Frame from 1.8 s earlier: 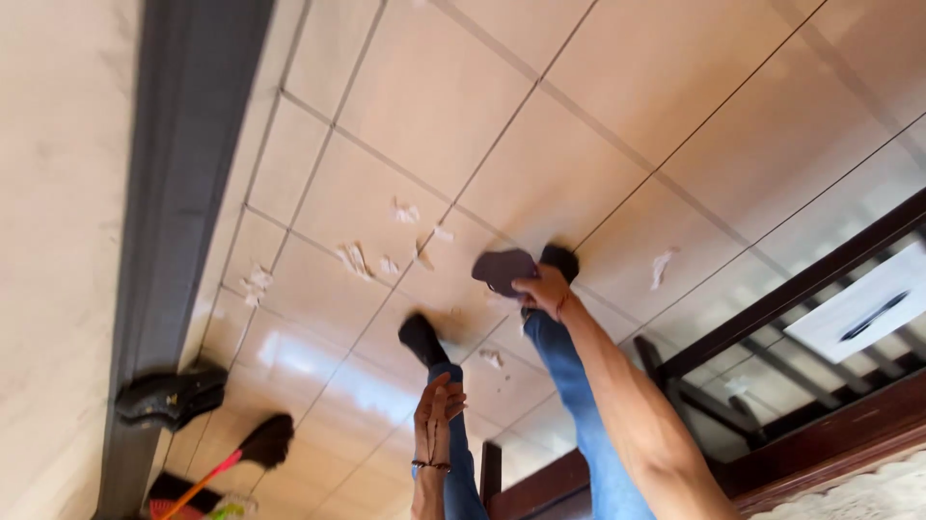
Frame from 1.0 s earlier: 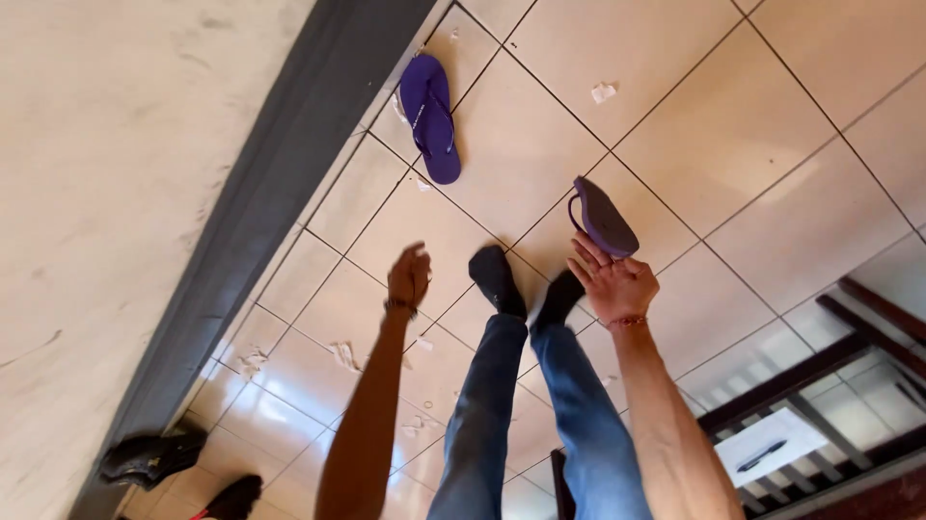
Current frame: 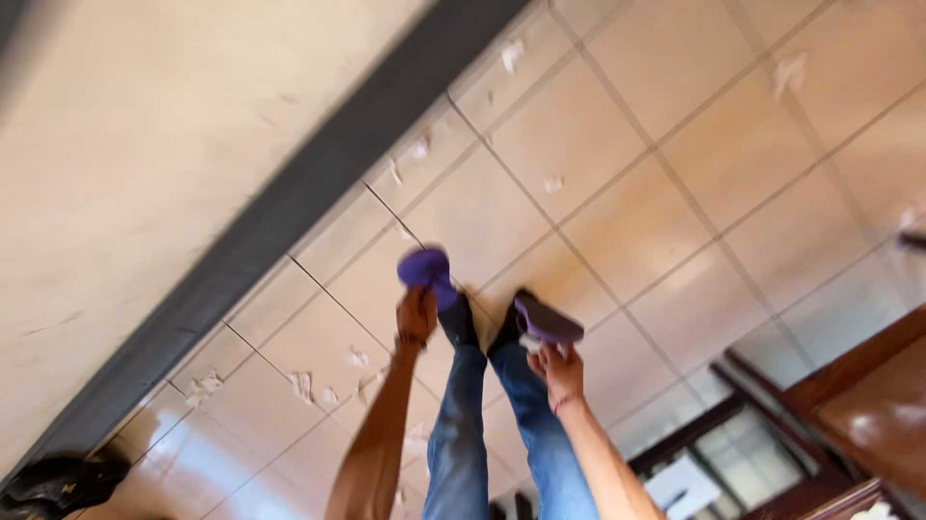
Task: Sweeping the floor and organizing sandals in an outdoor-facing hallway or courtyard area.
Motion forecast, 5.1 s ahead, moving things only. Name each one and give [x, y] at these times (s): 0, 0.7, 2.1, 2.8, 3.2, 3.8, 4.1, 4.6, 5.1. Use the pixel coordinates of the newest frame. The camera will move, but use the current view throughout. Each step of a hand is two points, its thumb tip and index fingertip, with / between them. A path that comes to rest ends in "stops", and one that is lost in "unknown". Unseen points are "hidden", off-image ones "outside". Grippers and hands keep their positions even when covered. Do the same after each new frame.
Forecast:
purple flip-flop: [548, 321] [459, 480] outside outside outside outside outside outside outside
purple flip-flop: [427, 274] outside outside outside outside outside outside outside outside
left hand: [430, 291]/[428, 292] outside outside outside outside outside outside outside outside
right hand: [544, 341]/[544, 340] [460, 484]/[465, 476] outside outside outside outside outside outside outside

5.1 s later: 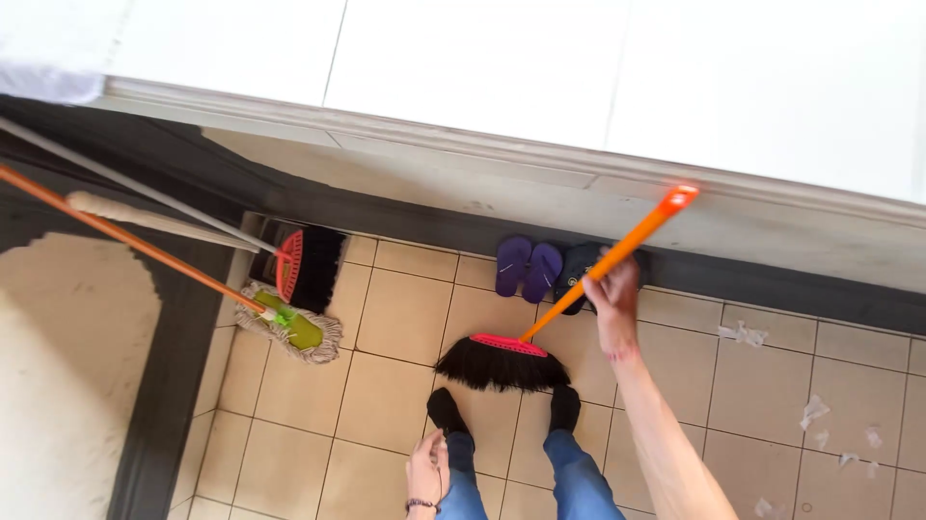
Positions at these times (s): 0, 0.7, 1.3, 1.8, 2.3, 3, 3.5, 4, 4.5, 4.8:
orange-handled broom with black bristles: [576, 292] [605, 507] outside outside outside outside outside outside outside outside
white paper scraps: [815, 413] [815, 413] [815, 413] [815, 413] [815, 413] [815, 413] outside outside stops
left hand: [441, 442]/[439, 430] [628, 519]/[619, 478] outside outside outside outside outside outside outside outside
right hand: [585, 278]/[615, 242] outside outside outside outside outside outside outside outside outside

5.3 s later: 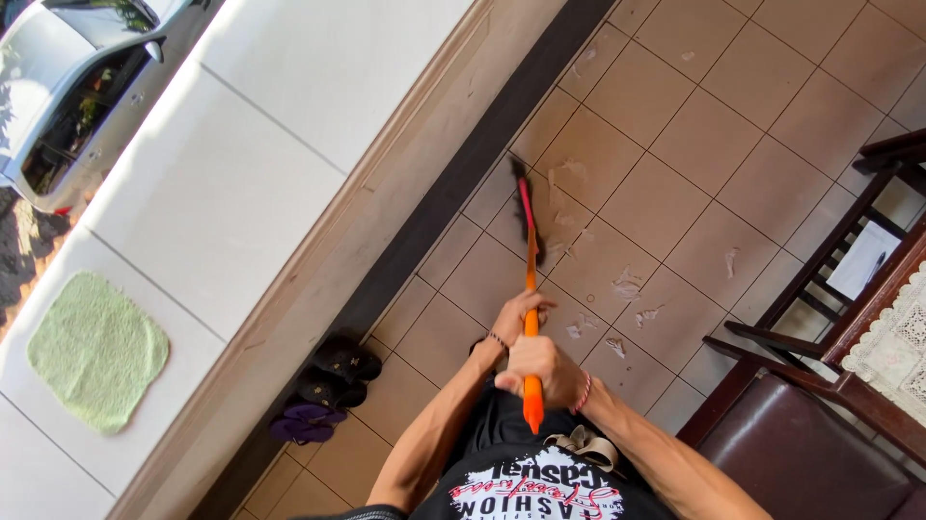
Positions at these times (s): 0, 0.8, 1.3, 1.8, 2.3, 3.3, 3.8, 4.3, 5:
orange-handled broom with black bristles: [531, 274] [602, 231] [596, 354] [554, 321] [558, 349] [546, 433] outside [666, 372] [720, 426]
white paper scraps: [576, 231] [737, 252] [737, 252] [737, 252] [780, 278] [729, 399] [766, 408] [848, 328] [609, 86]
left hand: [543, 313]/[554, 309] [593, 266]/[595, 256] [547, 381]/[543, 383] [507, 335]/[514, 342] [498, 382]/[498, 383] [478, 437]/[488, 441] [521, 474]/[525, 480] [589, 392]/[598, 392] [657, 424]/[659, 424]
right hand: [498, 381]/[522, 381] [551, 328]/[571, 333] [528, 337]/[518, 365] [532, 309]/[524, 318] [495, 412]/[480, 417] outside [564, 511]/[551, 518] [649, 492]/[628, 491] [709, 432]/[699, 440]

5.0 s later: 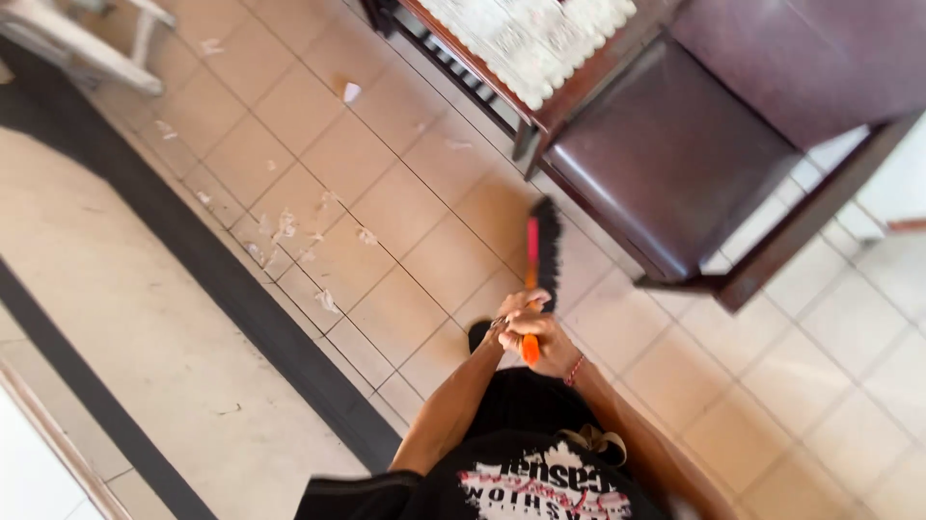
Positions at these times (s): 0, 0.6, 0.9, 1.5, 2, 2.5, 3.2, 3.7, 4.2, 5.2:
orange-handled broom with black bristles: [532, 282] [552, 257] [570, 250] [507, 162] [381, 134] [418, 106] [411, 117] [341, 137] [412, 119] [378, 101]
left hand: [545, 311]/[546, 307] [584, 288]/[587, 278] [557, 276]/[561, 273] [533, 213]/[542, 200] [450, 175]/[444, 165] [431, 154]/[440, 135] [448, 155]/[453, 153] [401, 167]/[401, 162] [433, 156]/[439, 154] [416, 141]/[416, 131]
right hand: [503, 336]/[512, 343] [591, 313]/[605, 327] [529, 290]/[538, 294] [496, 229]/[513, 238] [430, 145]/[433, 156] [367, 148]/[373, 153] [381, 165]/[394, 172] [356, 145]/[360, 150] [340, 154]/[348, 159] [341, 118]/[352, 126]

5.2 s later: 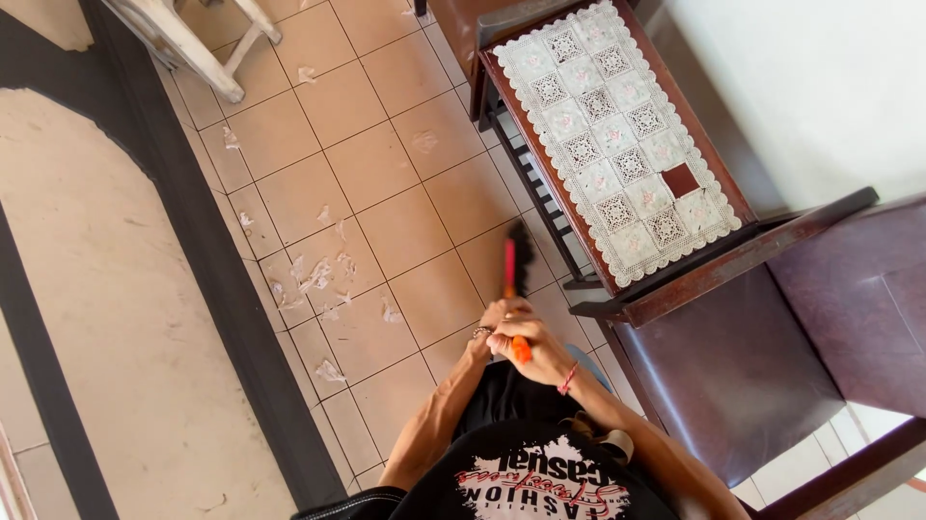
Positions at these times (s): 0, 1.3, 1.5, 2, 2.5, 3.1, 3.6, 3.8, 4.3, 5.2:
orange-handled broom with black bristles: [509, 292] [493, 239] [529, 377] [499, 328] [545, 445] [501, 410] outside [510, 519] [365, 392] [337, 460]
white paper scraps: [320, 274] [320, 274] [320, 274] [320, 274] [320, 274] [320, 274] [320, 274] [320, 274] [237, 392] [317, 256]
left hand: [519, 316]/[521, 304] [541, 242]/[534, 238] [557, 330]/[541, 328] [528, 301]/[521, 294] [570, 387]/[565, 383] [528, 369]/[517, 363] [526, 451]/[515, 449] [512, 434]/[505, 436] [422, 365]/[411, 360] [398, 400]/[389, 390]
right hand: [491, 342]/[497, 349] [606, 267]/[611, 254] [591, 321]/[600, 310] [571, 368]/[578, 355] [676, 501]/[662, 468] [591, 476]/[593, 457] outside [525, 500]/[530, 481] [455, 498]/[458, 484] outside/[360, 508]

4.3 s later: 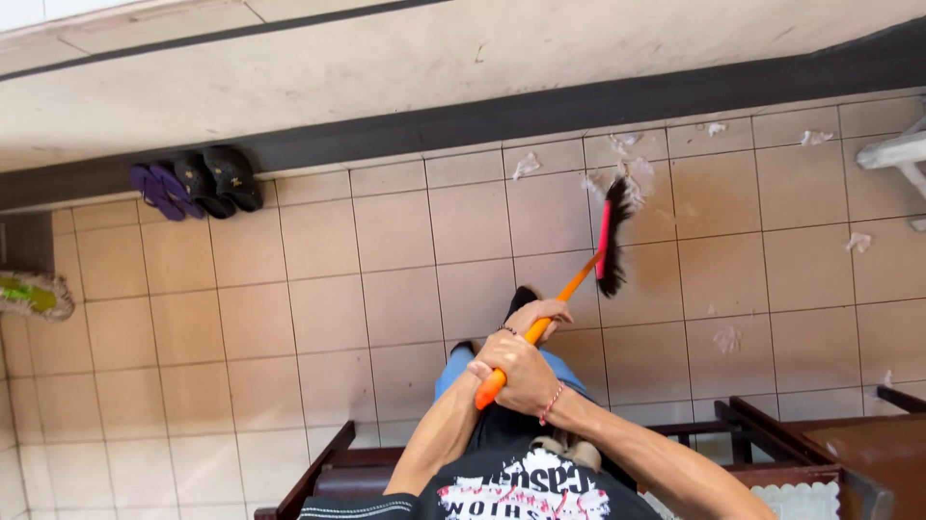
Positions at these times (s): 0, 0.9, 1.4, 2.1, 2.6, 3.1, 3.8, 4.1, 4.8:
orange-handled broom with black bristles: [573, 285] [494, 209] [475, 175] [538, 179] [485, 178] [644, 163] [658, 178] [754, 189] [764, 191]
white paper scraps: [631, 168] [637, 186] [637, 186] [637, 186] [637, 186] [637, 186] [637, 186] [870, 131] outside
left hand: [557, 326]/[567, 318] [510, 266]/[521, 259] [483, 257]/[497, 244] [529, 241]/[543, 233] [503, 245]/[516, 232] [614, 227]/[630, 228] [635, 250]/[640, 245] [700, 237]/[711, 237] [694, 239]/[706, 234]
right hand: [472, 368]/[479, 370] [468, 241]/[477, 255] [416, 225]/[439, 246] [494, 201]/[493, 218] [560, 187]/[551, 221] [711, 183]/[686, 202] [764, 206]/[756, 228] [728, 210]/[736, 232] [776, 206]/[793, 234]

